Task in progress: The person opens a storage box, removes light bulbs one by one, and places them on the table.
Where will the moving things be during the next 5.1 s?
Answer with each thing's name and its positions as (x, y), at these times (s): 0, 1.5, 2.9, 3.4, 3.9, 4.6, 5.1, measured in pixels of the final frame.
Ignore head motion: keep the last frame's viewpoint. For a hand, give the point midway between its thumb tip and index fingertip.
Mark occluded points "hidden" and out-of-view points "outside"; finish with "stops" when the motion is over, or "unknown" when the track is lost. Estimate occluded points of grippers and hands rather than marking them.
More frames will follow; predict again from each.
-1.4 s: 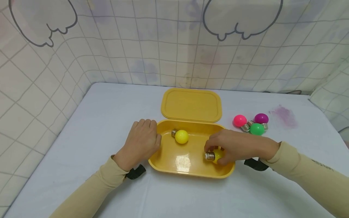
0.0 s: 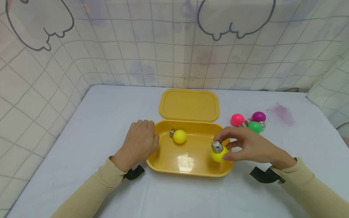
yellow light bulb: (219, 153) (261, 125) (274, 127) (273, 128) stops
right hand: (217, 147) (260, 120) (271, 121) (270, 123) (269, 122) (271, 120) (276, 115)

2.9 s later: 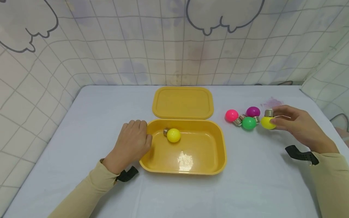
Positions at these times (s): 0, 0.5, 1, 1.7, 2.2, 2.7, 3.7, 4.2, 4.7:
right hand: (265, 116) (264, 118) (263, 117) (265, 115) (270, 110) (259, 105) (209, 113) (189, 118) (177, 126)

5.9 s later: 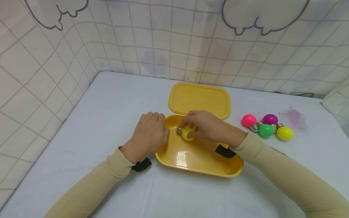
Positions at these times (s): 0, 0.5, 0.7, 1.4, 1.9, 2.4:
yellow light bulb: (187, 133) (189, 135) (189, 135) (190, 137) (193, 138) hidden
right hand: (184, 133) (186, 135) (186, 135) (186, 139) (189, 141) unknown

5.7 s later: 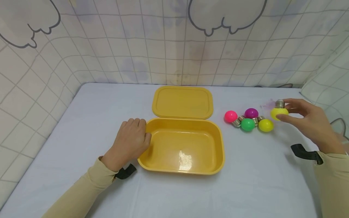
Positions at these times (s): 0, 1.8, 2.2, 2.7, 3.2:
yellow light bulb: (279, 113) (277, 121) stops
right hand: (274, 109) (270, 117) (270, 115) (273, 113) unknown

